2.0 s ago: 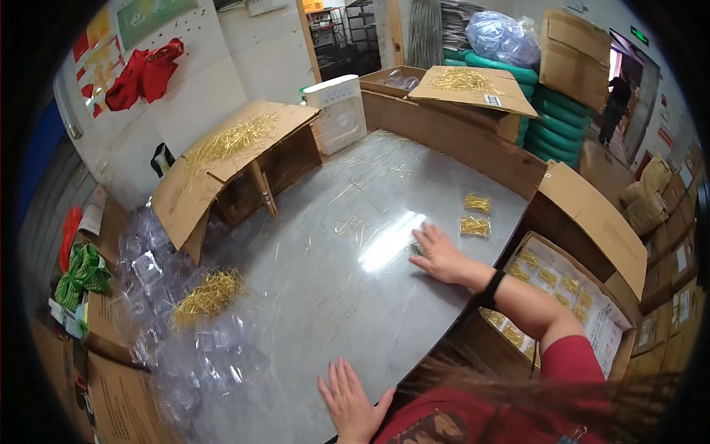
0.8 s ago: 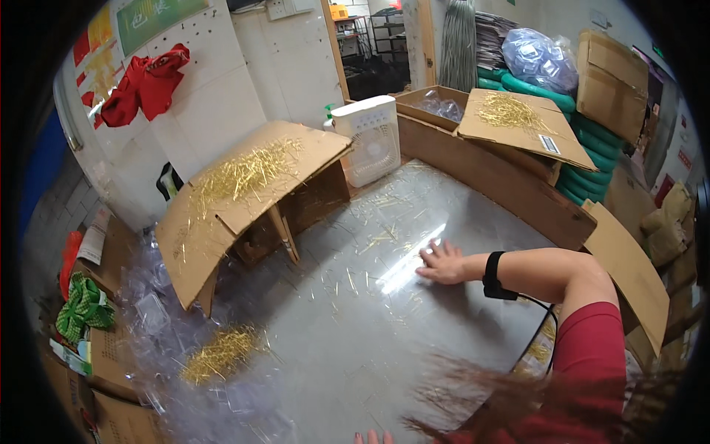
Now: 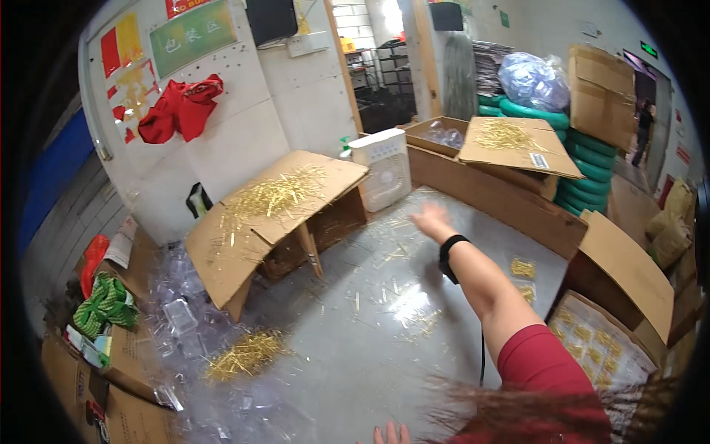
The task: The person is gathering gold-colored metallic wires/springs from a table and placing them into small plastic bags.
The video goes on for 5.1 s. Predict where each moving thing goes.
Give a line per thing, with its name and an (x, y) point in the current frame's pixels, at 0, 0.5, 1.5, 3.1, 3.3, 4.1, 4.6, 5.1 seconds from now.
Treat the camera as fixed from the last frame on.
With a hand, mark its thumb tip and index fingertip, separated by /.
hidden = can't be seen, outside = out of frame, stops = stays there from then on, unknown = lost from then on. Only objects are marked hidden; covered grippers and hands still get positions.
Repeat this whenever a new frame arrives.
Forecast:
scattered gold wire hooks: (413, 314) (413, 314) (401, 324) (370, 350) (370, 372) (395, 378) (395, 378) (363, 386)
left hand: outside/(400, 420) (419, 430)/(393, 404) (426, 438)/(395, 414) outside/(405, 425) outside/(400, 427) outside/(404, 421) outside/(409, 427) outside/(403, 426)
right hand: (408, 217)/(421, 202) (389, 222)/(405, 205) (353, 287)/(351, 270) (371, 352)/(371, 322) (371, 376)/(366, 342) (395, 247)/(404, 232) (394, 306)/(395, 278) (391, 400)/(371, 373)

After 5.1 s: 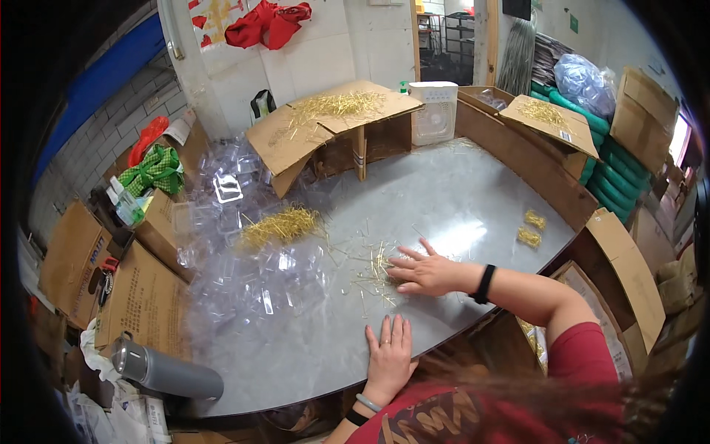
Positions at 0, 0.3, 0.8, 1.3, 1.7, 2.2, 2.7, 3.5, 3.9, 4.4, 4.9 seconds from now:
small bundle of gold wire hooks: hidden hidden (399, 291) (399, 291) (404, 302) (403, 315) (400, 326) (407, 323) (410, 326) (409, 339) (407, 337)
left hand: (415, 360)/(406, 322) (423, 358)/(405, 321) (423, 353)/(404, 323) (421, 347)/(396, 314) (412, 349)/(403, 318) (408, 350)/(402, 326) (405, 356)/(384, 327) (403, 345)/(400, 330) (403, 349)/(401, 336) (416, 356)/(398, 319) (411, 352)/(397, 327)
right hand: (402, 295)/(390, 268) (403, 264)/(396, 243) (414, 337)/(408, 322) (414, 327)/(403, 309) (417, 334)/(409, 316) (427, 333)/(415, 323) (422, 336)/(414, 324) (417, 323)/(412, 306) (413, 337)/(409, 313) (414, 341)/(402, 330) (422, 335)/(410, 320)

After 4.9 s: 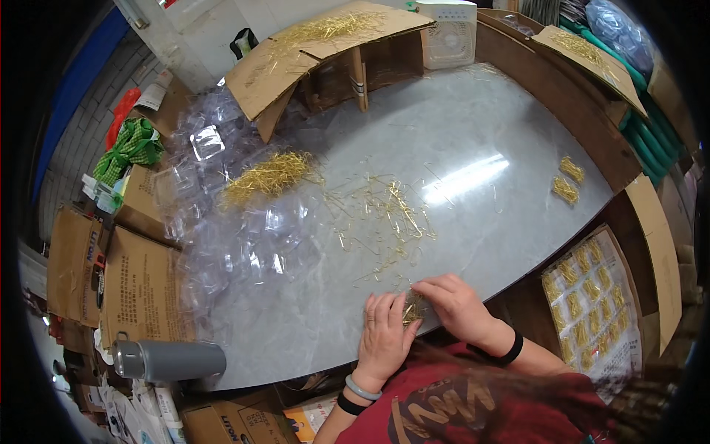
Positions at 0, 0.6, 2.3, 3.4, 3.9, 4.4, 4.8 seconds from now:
small bundle of gold wire hooks: (413, 312) (414, 310) (417, 305) (393, 312) (398, 304) stops
left hand: (418, 322)/(403, 294) (416, 322)/(408, 299) (416, 321)/(406, 289) (387, 326)/(370, 300) (374, 329)/(363, 297) (389, 315)/(379, 285) (401, 315)/(391, 285)
right hand: (431, 304)/(417, 287) (433, 298)/(415, 283) (436, 301)/(420, 284) (414, 321)/(400, 296) (425, 322)/(419, 281) (416, 303)/(416, 270) (409, 316)/(410, 280)

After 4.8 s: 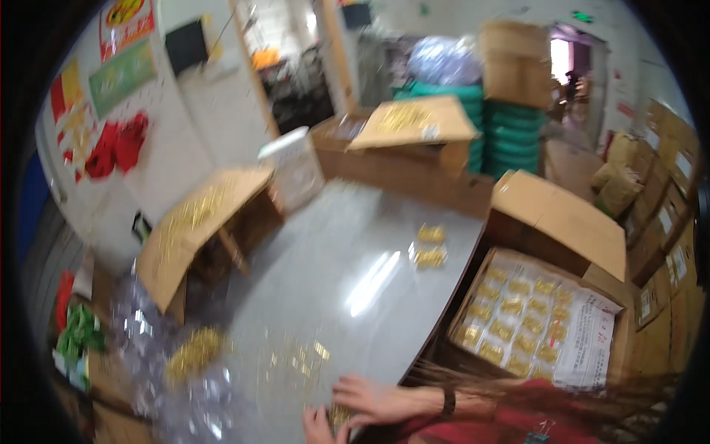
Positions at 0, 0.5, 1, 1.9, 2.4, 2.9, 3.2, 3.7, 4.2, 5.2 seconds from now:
small bundle of gold wire hooks: (339, 416) (349, 410) (348, 416) (347, 413) (338, 420) (328, 429) (336, 427) (333, 426) (332, 424) (339, 426)
left hand: (345, 424)/(323, 406) (360, 421)/(333, 403) (355, 427)/(337, 411) (355, 428)/(333, 412) (350, 430)/(322, 414) outside/(312, 425) (343, 435)/(323, 423) (329, 439)/(325, 440) (331, 436)/(312, 421) (348, 437)/(328, 416)
right hand: (349, 423)/(335, 397) (365, 410)/(341, 394) (363, 424)/(333, 403) (370, 406)/(354, 399) (349, 418)/(334, 408) (350, 428)/(336, 419) (352, 432)/(333, 418) stops

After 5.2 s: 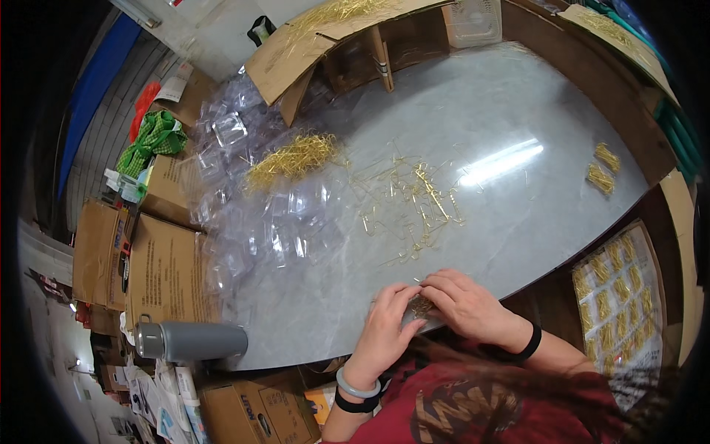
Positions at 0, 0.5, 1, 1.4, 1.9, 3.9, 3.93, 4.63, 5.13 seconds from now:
small bundle of gold wire hooks: (422, 305) (447, 300) (434, 304) (442, 306) (436, 305) (413, 303) (413, 303) (425, 297) (432, 290)
left hand: (422, 323)/(417, 288) (438, 314)/(436, 282) (432, 313)/(429, 288) (435, 315)/(433, 294) (434, 317)/(426, 291) (416, 322)/(404, 285) (416, 320)/(405, 286) (403, 302)/(396, 280) (278, 202)/(268, 201)
right hand: (432, 316)/(424, 289) (463, 321)/(455, 282) (441, 311)/(425, 279) (458, 296)/(436, 277) (453, 286)/(426, 265) (443, 314)/(420, 293) (444, 312)/(421, 293) (453, 302)/(434, 288) (458, 287)/(442, 280)

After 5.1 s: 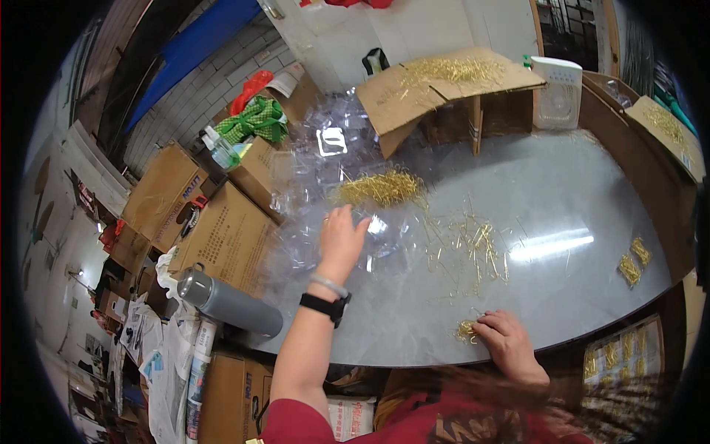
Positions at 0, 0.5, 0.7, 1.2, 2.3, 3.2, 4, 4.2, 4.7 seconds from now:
small bundle of gold wire hooks: (468, 331) (472, 326) (471, 325) (479, 322) stops
clear plastic blister case: (353, 218) (360, 248) (365, 282) (391, 320) (410, 346) (399, 355) (390, 355) (412, 356) (431, 365)
clear plastic blister case: hidden hidden hidden (386, 318) (404, 348) (397, 356) (532, 306) (559, 277) (557, 263)
left hand: (363, 219)/(354, 215) (348, 260)/(351, 251) (358, 309)/(362, 300) (393, 339)/(366, 307) (411, 345)/(397, 329) (397, 352)/(390, 339) (363, 349)/(368, 349) (390, 348)/(396, 350) (420, 356)/(423, 356)
right hand: (489, 336)/(478, 326) (490, 334)/(485, 322) (486, 336)/(485, 320) (496, 334)/(496, 320) (429, 348)/(423, 338) (412, 360)/(407, 361) (533, 300)/(533, 293) (563, 285)/(571, 273) (422, 387)/(421, 364)

